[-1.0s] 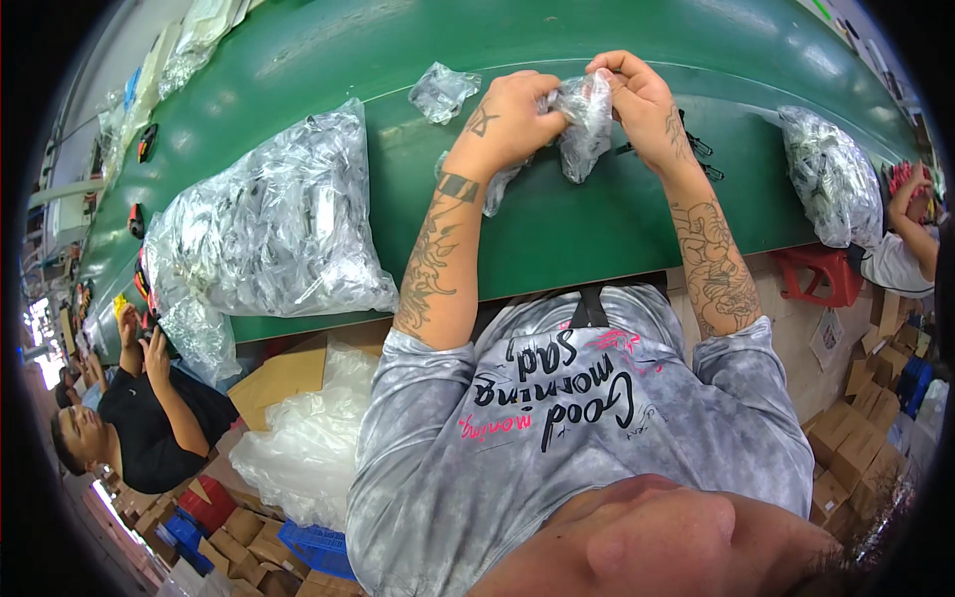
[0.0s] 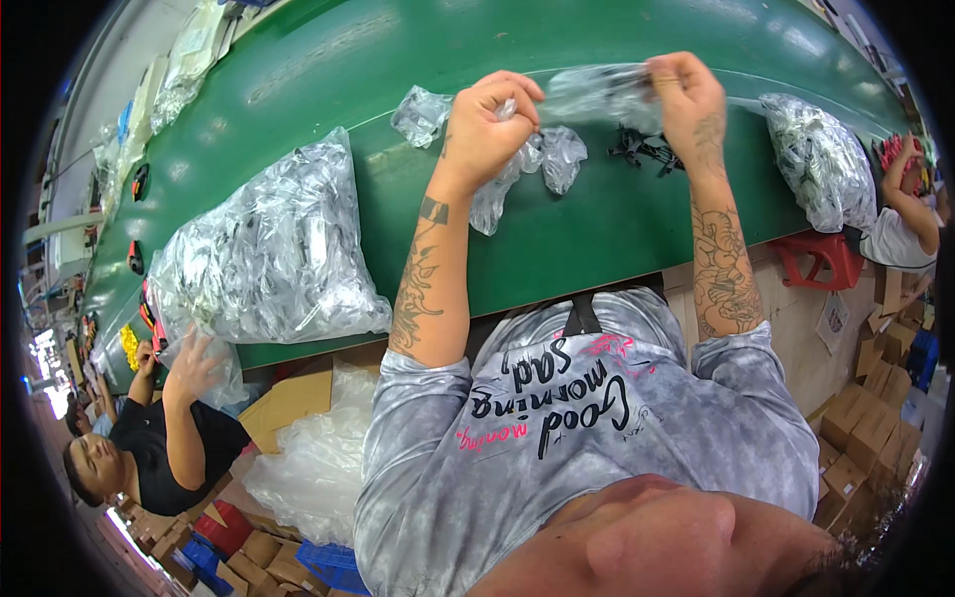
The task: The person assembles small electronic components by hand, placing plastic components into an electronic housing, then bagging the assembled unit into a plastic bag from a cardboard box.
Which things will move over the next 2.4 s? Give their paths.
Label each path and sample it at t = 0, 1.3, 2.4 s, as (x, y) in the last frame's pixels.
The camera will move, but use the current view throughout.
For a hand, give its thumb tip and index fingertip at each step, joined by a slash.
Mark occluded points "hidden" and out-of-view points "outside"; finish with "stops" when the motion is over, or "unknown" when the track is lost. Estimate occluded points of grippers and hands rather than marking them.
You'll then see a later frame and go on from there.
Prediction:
small clear plastic bag: (604, 94) (547, 114) (720, 77)
crumpled clear plastic bag: (560, 157) (501, 169) (520, 150)
left hand: (526, 119)/(535, 118) (538, 90)/(536, 94) (531, 91)/(532, 95)
right hand: (643, 62)/(638, 70) (556, 103)/(561, 93) (755, 64)/(754, 78)

